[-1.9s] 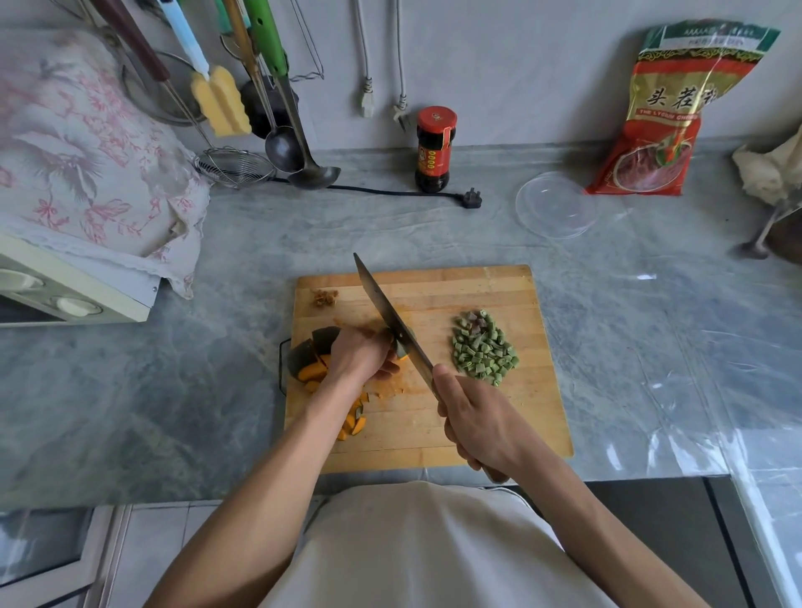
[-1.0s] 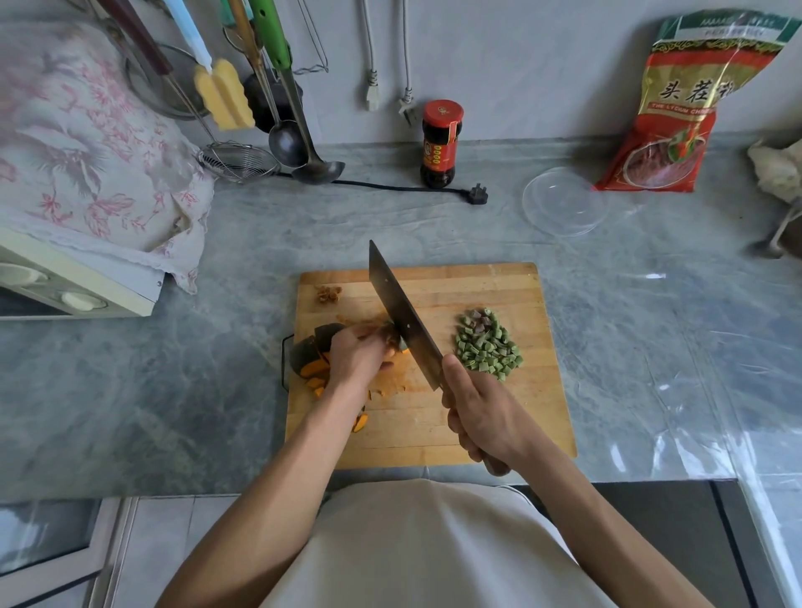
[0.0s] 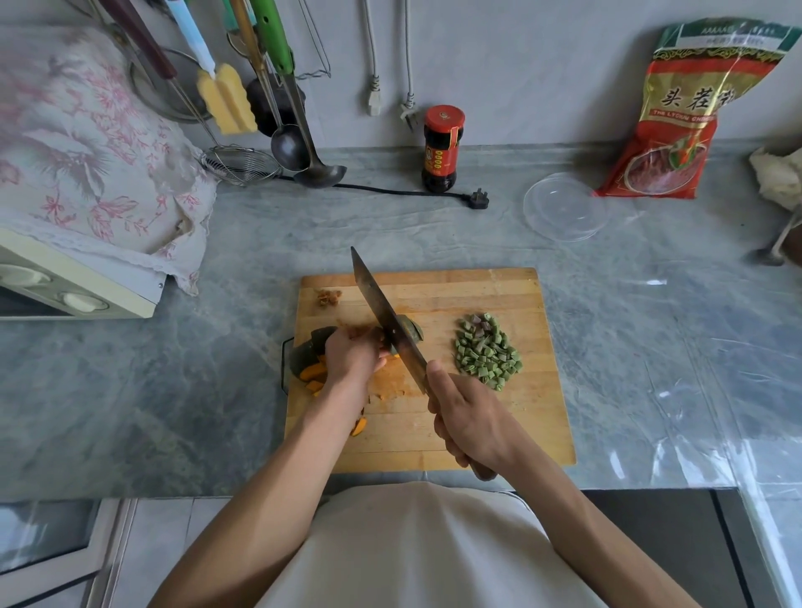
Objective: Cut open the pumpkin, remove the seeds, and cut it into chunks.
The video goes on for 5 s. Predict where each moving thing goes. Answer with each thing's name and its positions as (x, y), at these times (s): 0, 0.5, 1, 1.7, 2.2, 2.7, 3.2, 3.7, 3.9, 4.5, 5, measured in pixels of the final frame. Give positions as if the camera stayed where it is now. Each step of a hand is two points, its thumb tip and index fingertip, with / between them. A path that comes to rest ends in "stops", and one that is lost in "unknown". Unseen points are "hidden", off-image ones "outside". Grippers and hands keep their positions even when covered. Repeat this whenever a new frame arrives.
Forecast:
cleaver with wooden handle: (397, 333) (414, 318) (426, 326) (404, 348) (390, 352) (380, 343) (375, 337) (412, 312) (435, 307) (450, 300) (461, 301)
green-skinned pumpkin piece: (392, 338) (383, 337) (395, 342) (378, 353) (376, 350) (376, 351) (378, 352) (392, 349) (395, 345) (401, 332) (406, 329)
left hand: (378, 332)/(378, 327) (371, 333)/(363, 325) (379, 353)/(380, 342) (370, 349)/(378, 352) (367, 347)/(374, 351) (360, 344)/(366, 347) (349, 340)/(361, 349) (383, 345)/(378, 347) (390, 338)/(379, 341) (416, 334)/(394, 325) (413, 334)/(399, 337)
right hand: (429, 358)/(436, 413) (450, 354)/(446, 410) (461, 356)/(458, 409) (441, 381)/(443, 435) (419, 382)/(419, 435) (404, 373)/(404, 427) (393, 367)/(395, 417) (443, 342)/(438, 396) (466, 336)/(457, 389) (477, 330)/(462, 382) (490, 327)/(473, 379)

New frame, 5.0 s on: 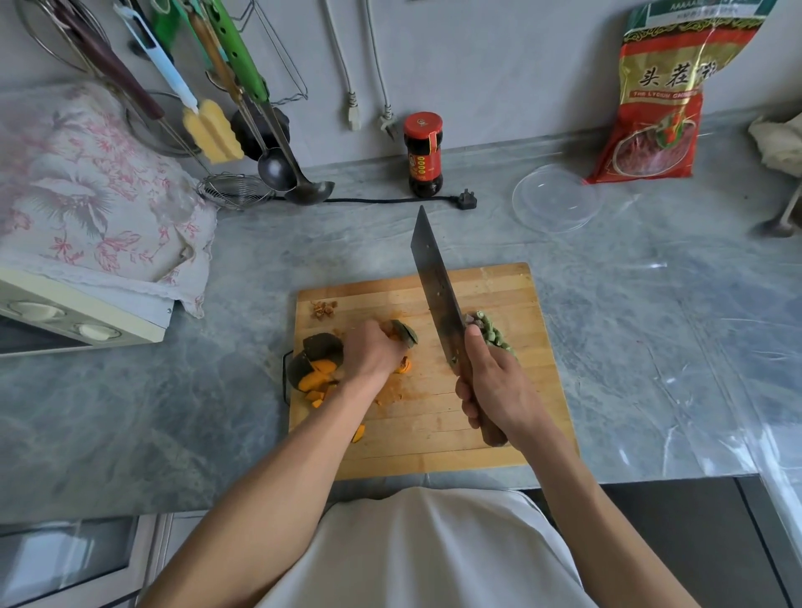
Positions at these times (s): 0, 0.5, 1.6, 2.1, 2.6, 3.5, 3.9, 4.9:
cleaver with wooden handle: (441, 301) (442, 300) (411, 321) (416, 321) (434, 307) (405, 336) (398, 334) (398, 346)
green-skinned pumpkin piece: (400, 333) (404, 333) (398, 333) (399, 336) (400, 338) (398, 347) (395, 347) (392, 360)
left hand: (407, 338)/(393, 342) (376, 346)/(367, 339) (404, 347)/(390, 321) (402, 349)/(395, 318) (387, 339)/(422, 331) (397, 357)/(394, 333) (393, 358)/(393, 329) (389, 353)/(392, 344)
right hand: (470, 324)/(459, 377) (470, 321)/(460, 374) (439, 343)/(447, 397) (448, 343)/(454, 393) (466, 331)/(460, 381) (439, 356)/(449, 407) (435, 356)/(448, 404) (437, 378)/(431, 407)

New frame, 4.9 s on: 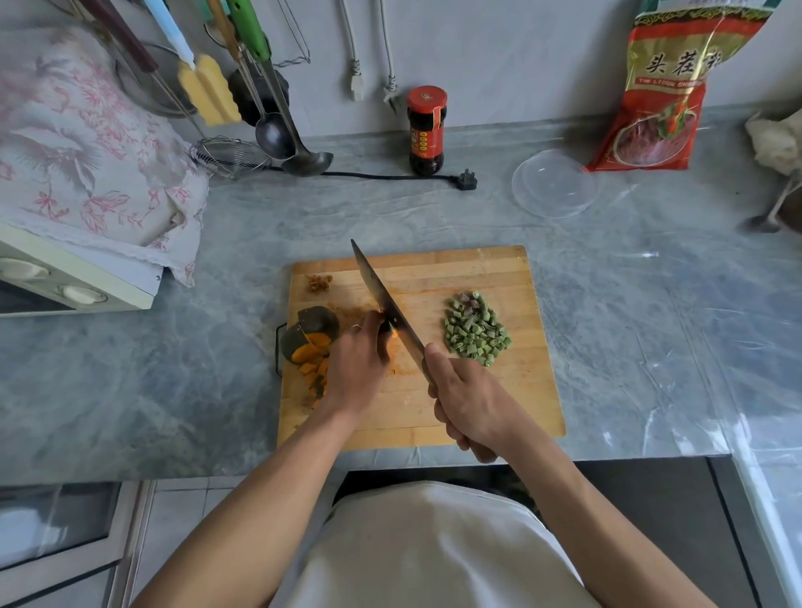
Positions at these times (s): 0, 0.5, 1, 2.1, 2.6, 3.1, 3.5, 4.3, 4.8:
cleaver with wooden handle: (397, 318) (387, 313) (387, 313) (389, 321) (380, 317) (383, 321) (378, 316) stops
right hand: (434, 351)/(428, 379) (420, 343)/(426, 386) (416, 343)/(427, 393) (425, 354)/(433, 405) (409, 346)/(410, 388) (413, 345)/(422, 398) (407, 349)/(416, 395) (414, 354)/(422, 408) (408, 353)/(422, 402)

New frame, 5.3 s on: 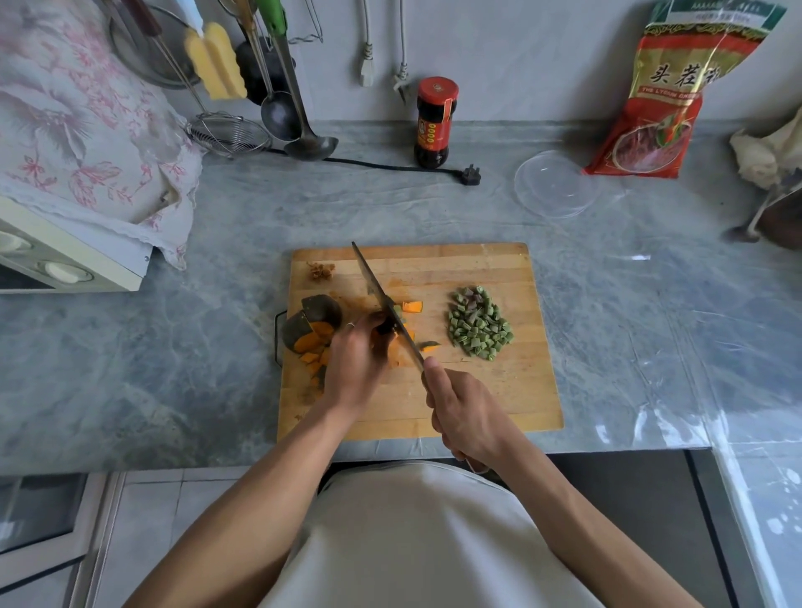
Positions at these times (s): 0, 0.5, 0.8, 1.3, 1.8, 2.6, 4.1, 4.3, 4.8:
cleaver with wooden handle: (395, 316) (392, 316) (394, 317) (393, 325) (391, 328) (393, 331) (395, 333) (394, 330) (395, 322)
green-skinned pumpkin piece: (386, 331) (391, 337) (390, 336) (387, 339) (390, 346) (392, 337) (394, 338) (398, 338) (405, 335)
left hand: (393, 329)/(392, 319) (392, 348)/(392, 334) (392, 348)/(390, 330) (388, 345)/(381, 335) (392, 344)/(389, 335) (385, 341)/(385, 337) (390, 349)/(389, 336) (380, 350)/(386, 334) (324, 314)/(325, 299)
right hand: (429, 356)/(436, 402) (418, 348)/(422, 395) (425, 351)/(430, 400) (426, 365)/(431, 416) (420, 365)/(429, 414) (427, 374)/(431, 422) (422, 362)/(430, 409) (427, 359)/(430, 406) (428, 358)/(457, 391)

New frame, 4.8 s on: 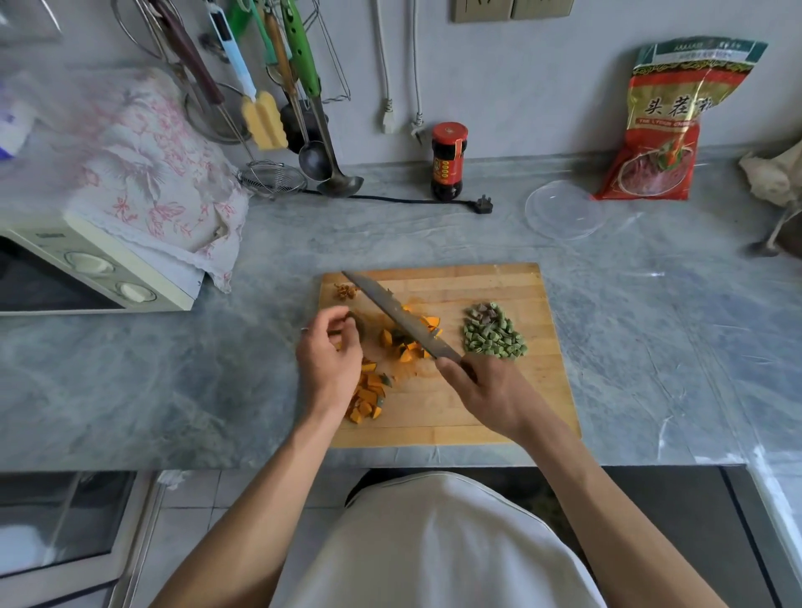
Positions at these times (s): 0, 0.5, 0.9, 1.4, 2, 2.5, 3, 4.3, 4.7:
cleaver with wooden handle: (409, 326) (397, 361) (410, 369) (422, 367) (424, 370) (438, 316) (453, 302) (447, 296) (418, 323)
green-skinned pumpkin piece: (409, 338) (409, 338) (409, 338) (409, 338) (409, 338) (409, 338) (409, 338) (419, 339) (410, 359)
left hand: (347, 322)/(348, 309) (378, 352)/(417, 336) (360, 339)/(388, 334) (355, 336)/(381, 328) (358, 340)/(380, 315) (346, 323)/(353, 299) (364, 362)/(382, 338) (427, 358)/(428, 340) (411, 336)/(405, 318)
right hand: (439, 357)/(467, 391) (415, 400)/(450, 394) (429, 412)/(465, 411) (444, 411)/(482, 415) (449, 416)/(482, 416) (477, 343)/(466, 390) (490, 328)/(468, 366) (470, 329)/(470, 374) (445, 355)/(459, 402)

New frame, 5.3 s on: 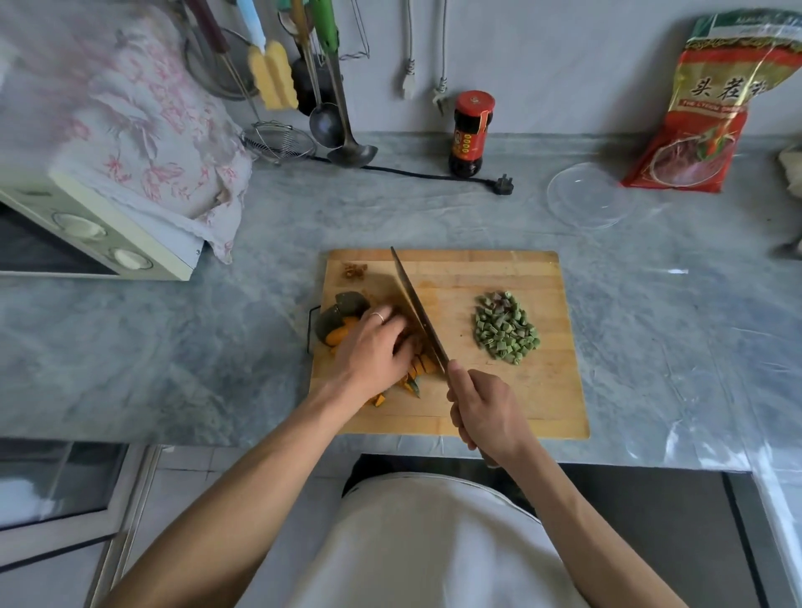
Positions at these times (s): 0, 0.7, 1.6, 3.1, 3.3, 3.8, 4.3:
cleaver with wooden handle: (426, 323) (460, 294) (448, 295) (436, 282) (426, 273) (431, 250) (434, 250)
rounded pumpkin piece with seeds: (342, 315) (383, 269) (398, 276) (390, 270) (378, 270) (386, 275) (384, 271)
left hand: (414, 335)/(409, 328) (396, 286)/(389, 253) (413, 280)/(393, 269) (382, 256)/(395, 270) (368, 257)/(382, 259) (377, 264)/(392, 260) (375, 260)/(385, 256)
right hand: (451, 356)/(452, 404) (485, 329)/(475, 374) (465, 328)/(451, 369) (452, 317)/(450, 360) (445, 312)/(437, 354) (463, 292)/(438, 332) (459, 293)/(437, 334)

